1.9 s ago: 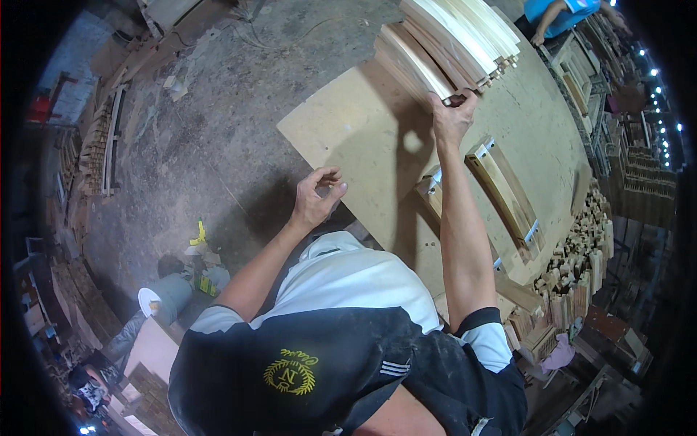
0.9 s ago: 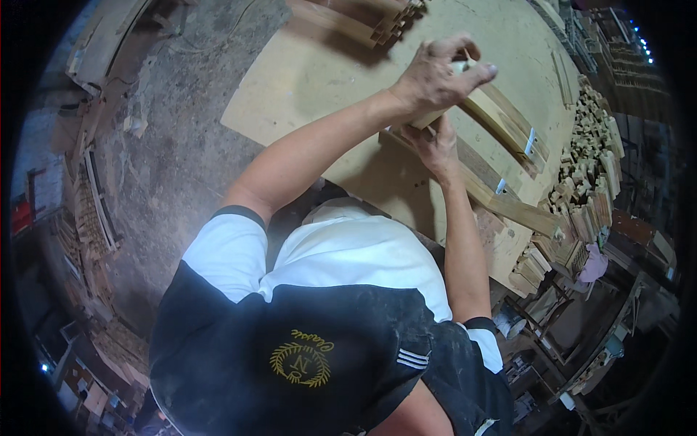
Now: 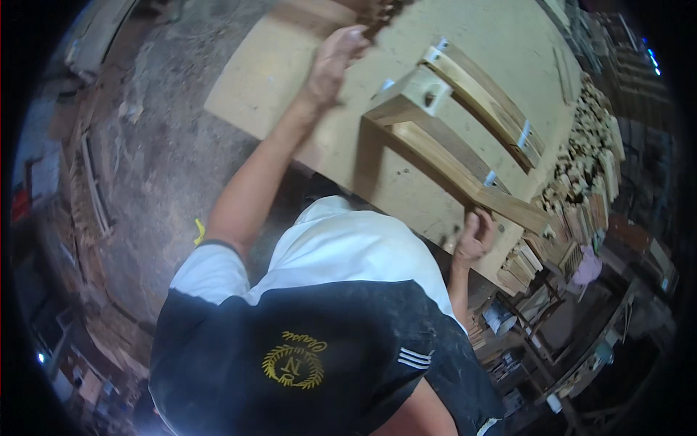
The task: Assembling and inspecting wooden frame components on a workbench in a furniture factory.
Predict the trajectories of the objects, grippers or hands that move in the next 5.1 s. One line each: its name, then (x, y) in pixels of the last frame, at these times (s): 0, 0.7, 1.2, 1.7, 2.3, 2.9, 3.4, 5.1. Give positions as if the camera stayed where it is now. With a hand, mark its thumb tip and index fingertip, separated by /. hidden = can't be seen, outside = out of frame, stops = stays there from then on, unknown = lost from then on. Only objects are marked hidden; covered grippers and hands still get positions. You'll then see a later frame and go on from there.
thick tenoned wooden block: (405, 98) (405, 98) (405, 98) (405, 98) (405, 98) (405, 98) (448, 110) hidden
curved mortised wooden rail: (436, 161) (436, 161) (436, 161) (436, 161) (436, 161) (436, 161) (481, 149) hidden
curved mortised wooden rail: (453, 143) (512, 124) (514, 148) (527, 181) (531, 172) (514, 149) (516, 141) (499, 32)
thin tenoned wooden slat: (514, 210) (514, 210) (514, 210) (516, 215) (519, 220) (513, 199) (540, 205) hidden
left hand: (355, 37)/(369, 36) (380, 25)/(415, 47) (447, 70)/(455, 55) (419, 74)/(439, 55) (531, 211)/(525, 176) (578, 215)/(586, 142) (560, 184)/(537, 137) (458, 28)/(441, 22)
right hand: (472, 214)/(482, 209) (568, 225)/(559, 207) (587, 244)/(585, 228) (571, 250)/(575, 239) (503, 201)/(524, 193) (499, 186)/(520, 181) (522, 181)/(540, 181) (546, 171)/(544, 164)

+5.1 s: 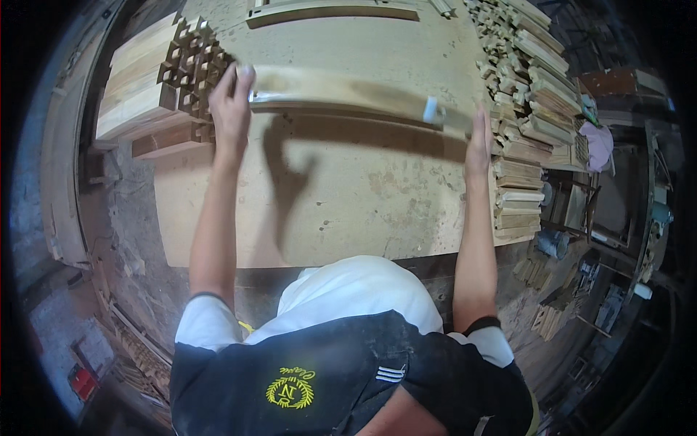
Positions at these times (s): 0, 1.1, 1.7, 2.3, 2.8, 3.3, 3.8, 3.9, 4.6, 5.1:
curved mortised wooden rail: (354, 100) (344, 153) (331, 175) stops
curved mortised wooden rail: (354, 83) (337, 133) (322, 149) stops
thin tenoned wooden slat: hidden hidden (558, 164) (512, 231) (483, 244) (459, 165) (456, 174) (457, 177) (446, 183) (428, 186)
left hand: (251, 77)/(247, 76) (351, 166)/(339, 123) (369, 206)/(347, 156) (501, 249)/(487, 236) (482, 247)/(464, 195) (438, 126)/(441, 135) (451, 132)/(454, 133) (453, 138)/(454, 135) (452, 161)/(448, 157) (291, 195)/(284, 174)
right hand: (475, 117)/(473, 105) (541, 178)/(538, 177) (548, 156)/(543, 155) (490, 226)/(499, 213) (455, 228)/(465, 212) (436, 179)/(439, 162) (433, 176)/(434, 161) (433, 178)/(436, 165) (427, 177)/(429, 168) (359, 201)/(361, 188)

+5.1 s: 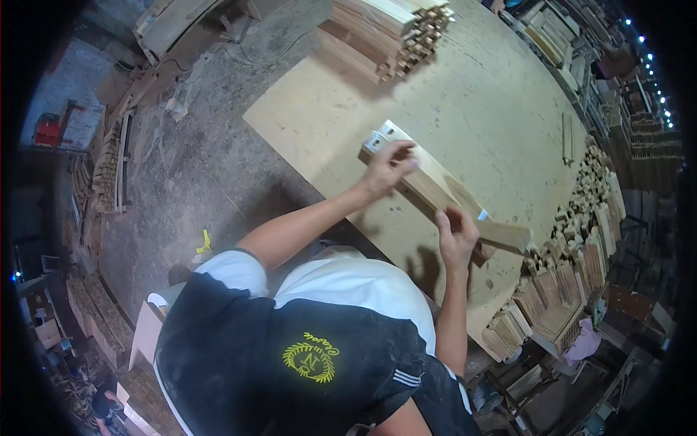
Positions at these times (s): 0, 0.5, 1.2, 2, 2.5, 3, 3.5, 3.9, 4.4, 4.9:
curved mortised wooden rail: (440, 177) (440, 177) (440, 177) (440, 177) (440, 177) (440, 177) (440, 177) (440, 177) (444, 173) (484, 178)
thick tenoned wooden block: (351, 46) (339, 43) (351, 70) (431, 109) (393, 75) (415, 129) (407, 143) (374, 133) stops
left hand: (413, 162)/(415, 147) (284, 150)/(287, 148) (330, 100)/(342, 106) (453, 110)/(434, 107) (332, 28)/(361, 31) (385, 102)/(397, 107) (408, 160)/(400, 124) (365, 121)/(373, 108) (393, 79)/(392, 110) (374, 81)/(388, 77)
right hand: (441, 212)/(448, 206) (364, 74)/(380, 53) (378, 104)/(376, 103) (392, 154)/(403, 144) (393, 146)/(432, 119) (426, 141)/(444, 119) (402, 146)/(413, 117) (435, 228)/(448, 219) (509, 235)/(504, 237) (584, 271)/(580, 269)

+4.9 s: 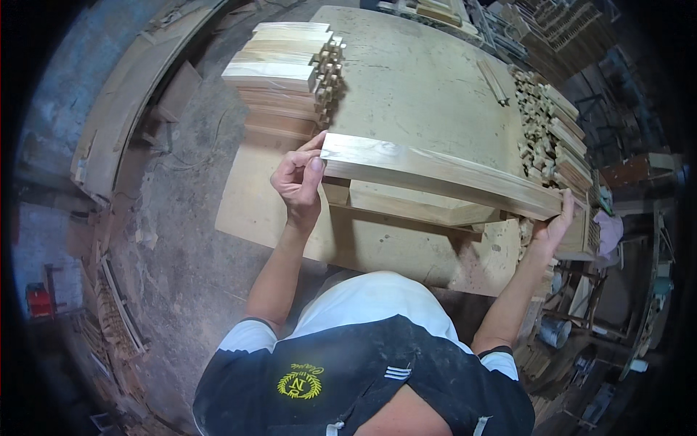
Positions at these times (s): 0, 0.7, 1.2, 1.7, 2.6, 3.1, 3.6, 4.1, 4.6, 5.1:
curved mortised wooden rail: (401, 207) (401, 207) (401, 207) (401, 207) (473, 135) (483, 64) (483, 64) (483, 64) hidden hidden
curved mortised wooden rail: (441, 174) (462, 196) (470, 180) (462, 174) (441, 164) (449, 86) (449, 86) (449, 86) hidden hidden
thin tenoned wooden slat: (474, 214) (474, 214) (474, 214) (472, 213) (484, 164) (460, 72) (460, 72) (460, 72) hidden hidden
thick tenoned wooden block: (337, 190) (337, 190) (337, 190) (337, 190) (362, 97) (389, 34) (389, 34) hidden hidden hidden
narrow tenoned wooden slat: (492, 82) (492, 82) (492, 82) (492, 82) (492, 82) (500, 99) (480, 79) (564, 210) hidden hidden
left hand: (312, 158)/(321, 146) (314, 165)/(318, 137) (478, 205)/(472, 157) (480, 211)/(459, 181) (465, 181)/(447, 151) (512, 95)/(496, 84) (486, 83)/(485, 82) (551, 220)/(546, 218) (532, 291)/(537, 277) outside
right hand: (567, 191)/(562, 191) (551, 216)/(547, 212) (542, 194)/(537, 191) (462, 218)/(493, 190) (476, 204)/(491, 189) (470, 227)/(484, 218) (468, 223)/(484, 213) (470, 242)/(483, 237) outside outside

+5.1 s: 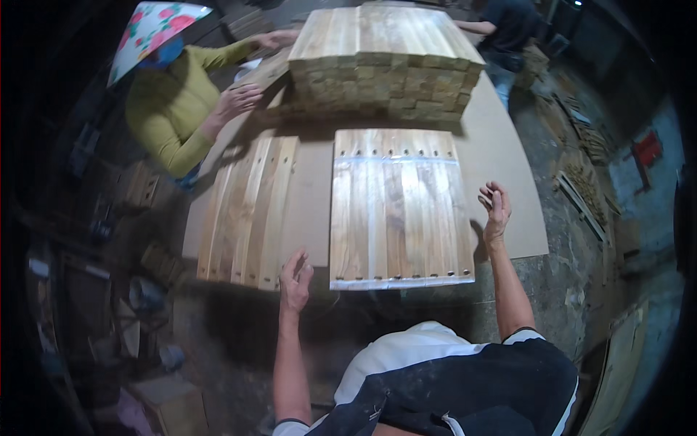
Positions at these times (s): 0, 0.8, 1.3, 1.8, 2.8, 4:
batch of curved mortised rails: (399, 207) (394, 211) (388, 240) (344, 257) (286, 303) (264, 322)
left hand: (310, 267)/(303, 250) (327, 223)/(329, 210) (330, 253)/(327, 238) (301, 284)/(308, 274) (253, 326)/(265, 327) (290, 304)/(280, 316)
right hand: (492, 194)/(488, 185) (491, 197)/(470, 188) (466, 174)/(465, 167) (366, 162)/(381, 170) (293, 294)/(318, 277) (239, 189)/(242, 191)

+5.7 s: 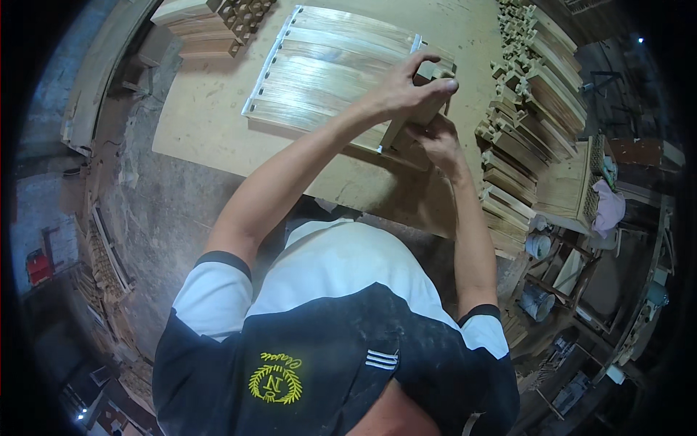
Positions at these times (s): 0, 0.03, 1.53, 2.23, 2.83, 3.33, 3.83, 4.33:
thin tenoned wooden slat: (420, 105) (420, 105) (429, 105) (393, 108) stops
thick tenoned wooden block: hidden hidden hidden (209, 49) (195, 71) (220, 80) (259, 55) (288, 55)
left hand: (450, 81)/(435, 60) (452, 82)/(438, 62) (456, 122)/(438, 87) (236, 52)/(206, 50) (196, 80)/(200, 75) (206, 107)/(225, 85) (198, 67)/(228, 76) (208, 68)/(222, 64)
right hand: (412, 127)/(412, 113) (412, 127)/(412, 114) (426, 145)/(433, 126) (399, 182)/(408, 176) (345, 138)/(356, 125) (268, 108)/(271, 83) (252, 83)/(254, 58) (276, 85)/(282, 64)

